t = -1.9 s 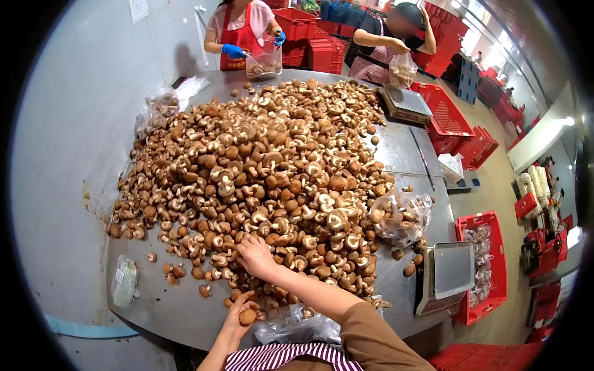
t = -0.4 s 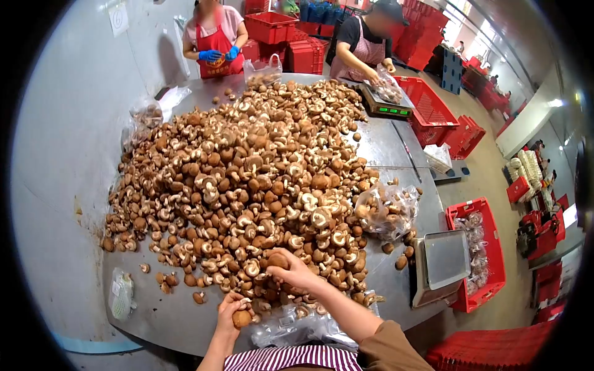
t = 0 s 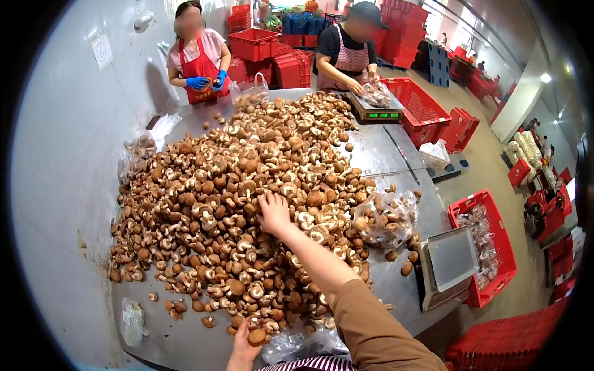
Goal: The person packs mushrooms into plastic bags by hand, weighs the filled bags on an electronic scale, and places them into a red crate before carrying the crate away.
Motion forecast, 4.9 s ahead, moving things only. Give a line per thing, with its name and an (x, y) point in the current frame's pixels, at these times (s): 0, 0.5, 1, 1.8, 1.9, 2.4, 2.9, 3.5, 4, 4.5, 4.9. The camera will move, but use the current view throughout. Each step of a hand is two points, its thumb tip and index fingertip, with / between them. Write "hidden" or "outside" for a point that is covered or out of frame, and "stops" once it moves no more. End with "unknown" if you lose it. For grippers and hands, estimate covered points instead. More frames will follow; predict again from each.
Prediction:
handful of brown mushrooms: (256, 336) (260, 338) (261, 342) (250, 322) (248, 320) (249, 330) (252, 323) (251, 340) (257, 338) (260, 336) (275, 340)
left hand: (241, 319)/(254, 317) (255, 322)/(261, 318) (255, 325)/(262, 325) (237, 302)/(249, 289) (234, 301)/(245, 292) (241, 313)/(250, 307) (237, 307)/(253, 304) (239, 326)/(252, 323) (248, 326)/(261, 321) (252, 323)/(263, 318) (268, 326)/(278, 320)
right hand: (260, 216)/(261, 193) (268, 281)/(262, 273) (264, 232)/(265, 223) (253, 301)/(242, 279) (248, 302)/(236, 279) (247, 231)/(248, 225) (228, 238)/(230, 220) (257, 292)/(255, 283) (238, 260)/(225, 245) (285, 196)/(289, 175) (280, 241)/(282, 218)

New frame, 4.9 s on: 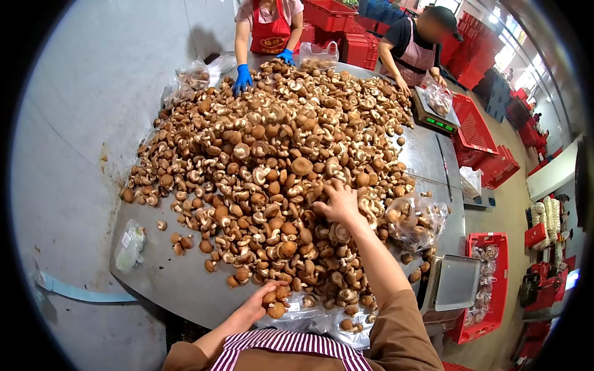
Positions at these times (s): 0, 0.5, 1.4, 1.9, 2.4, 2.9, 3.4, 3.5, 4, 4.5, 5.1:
handful of brown mushrooms: (276, 302) (267, 312) (259, 304) (264, 301) (257, 277) (257, 287) (262, 291) (259, 293) (269, 308) (219, 341) hidden
left hand: (274, 286)/(286, 283) (264, 297)/(276, 296) (254, 287)/(267, 286) (257, 285)/(272, 283) (252, 255)/(265, 253) (245, 264)/(259, 263) (255, 269)/(268, 271) (249, 272)/(264, 272) (259, 287)/(281, 284) (203, 328)/(218, 323) (172, 356)/(177, 355)
right hand: (318, 205)/(326, 183) (266, 226)/(268, 222) (291, 206)/(287, 201) (283, 202)/(284, 198) (270, 259)/(270, 250) (345, 204)/(342, 202) (355, 182)/(357, 177) (354, 184)/(361, 179) (333, 240)/(317, 241) (315, 253)/(309, 246) (294, 300)/(293, 290)

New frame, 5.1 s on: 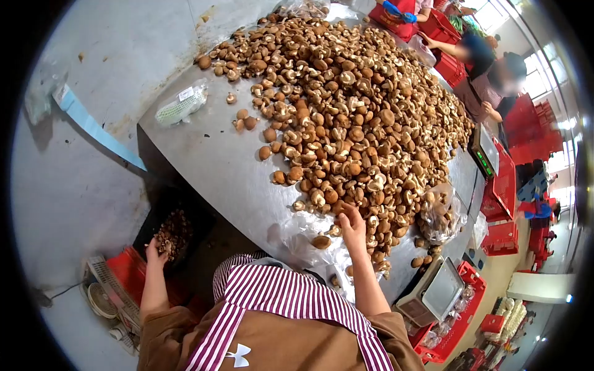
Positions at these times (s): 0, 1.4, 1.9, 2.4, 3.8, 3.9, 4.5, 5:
clear plastic bag: (308, 239) (308, 241) (314, 242) (300, 246) (307, 210) (306, 213) (319, 211) (315, 215)
left hand: (154, 235)/(158, 238) (295, 236)/(296, 224) (312, 232)/(315, 229) (260, 238)/(260, 236) (324, 162)/(311, 160) (316, 168)/(313, 170) (342, 163)/(333, 170) (338, 195)/(339, 190)
right hand: (342, 214)/(343, 206) (339, 259)/(342, 260) (345, 249)/(355, 240) (350, 261)/(347, 255) (359, 219)/(345, 215) (369, 217)/(354, 209) (365, 202)/(352, 202) (346, 201)/(348, 203)

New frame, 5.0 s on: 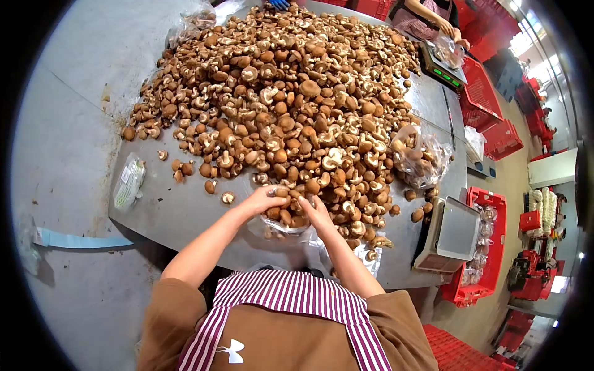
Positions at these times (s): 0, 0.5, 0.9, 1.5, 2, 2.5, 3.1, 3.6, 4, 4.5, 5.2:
clear plastic bag: (286, 221) (286, 228) (287, 237) (342, 246) (418, 203) stops
clear plastic bag: hidden hidden hidden hidden (345, 255) (336, 251) (333, 251) (332, 258) (346, 255) (401, 255) (358, 251)
left hand: (286, 200)/(289, 192) (242, 227)/(250, 222) (239, 241)/(245, 246) (310, 273)/(317, 265) (321, 275)/(324, 268) (318, 263)/(322, 259) (314, 266)/(323, 259) (315, 266)/(318, 262) (317, 262)/(319, 258) (319, 262)/(326, 252) (336, 255)/(341, 247)
right hand: (302, 199)/(310, 196) (328, 230)/(322, 227) (332, 237)/(328, 236) (405, 244)/(397, 244) (395, 236)/(396, 234) (340, 260)/(341, 255) (337, 258)/(341, 257) (336, 252)/(337, 252) (363, 245)/(365, 243) (435, 235)/(437, 230) (402, 235)/(401, 235)

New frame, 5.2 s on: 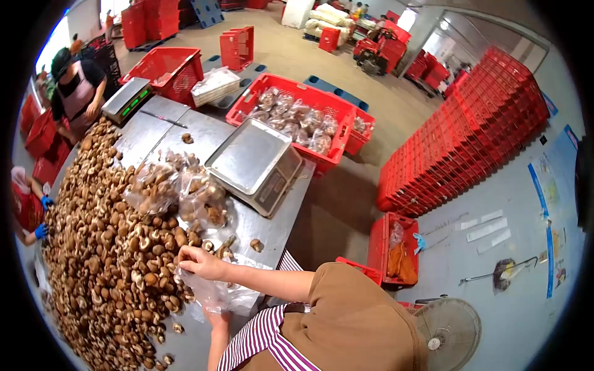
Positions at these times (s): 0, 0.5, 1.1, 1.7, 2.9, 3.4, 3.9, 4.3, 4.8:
clear plastic bag: (209, 290) (191, 247) (198, 316) (199, 339) (203, 345) (164, 352) (163, 336) (160, 327) (159, 326)
left hand: (222, 300)/(217, 292) (221, 308)/(220, 307) (176, 319)/(171, 313) outside (200, 370)/(195, 361) (136, 365)/(142, 360) (135, 346)/(144, 342) (137, 330)/(142, 328) (130, 323)/(139, 323)
right hand: (180, 265)/(181, 264) (190, 217)/(188, 216) (168, 298)/(165, 298) (190, 286)/(190, 284) (186, 316)/(187, 319) (150, 320)/(155, 329) (154, 301)/(158, 310) (152, 295)/(157, 301) (146, 298)/(152, 300)

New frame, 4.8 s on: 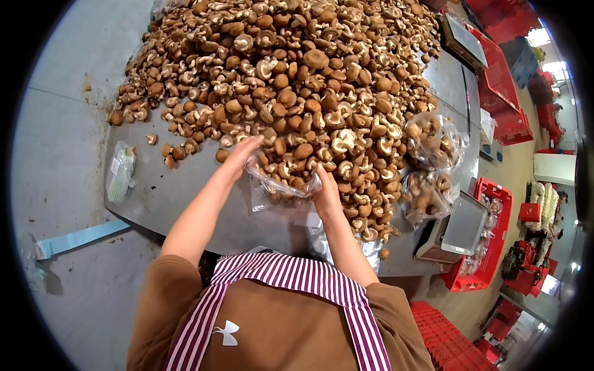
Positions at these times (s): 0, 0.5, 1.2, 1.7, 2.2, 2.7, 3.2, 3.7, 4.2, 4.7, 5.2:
clear plastic bag: (281, 182) (280, 187) (281, 221) (280, 233) (281, 253) (281, 253) (278, 251) (279, 252) (278, 256) (284, 254) (286, 254)
left hand: (265, 138)/(265, 143) (259, 145)/(268, 154) (248, 211)/(257, 206) (231, 227)/(234, 222) (230, 252)/(241, 261) (251, 246)/(257, 231) (247, 244)/(250, 229) (247, 246)/(249, 229) (248, 250)/(248, 233) (250, 253)/(250, 236) (254, 249)/(253, 231)
right hand: (321, 165)/(314, 166) (304, 156)/(303, 158) (313, 213)/(310, 207) (332, 227)/(333, 225) (337, 244)/(333, 245) (305, 237)/(303, 233) (297, 222)/(294, 221) (309, 227)/(302, 224) (294, 245)/(290, 237) (344, 197)/(361, 179) (353, 185)/(357, 177)

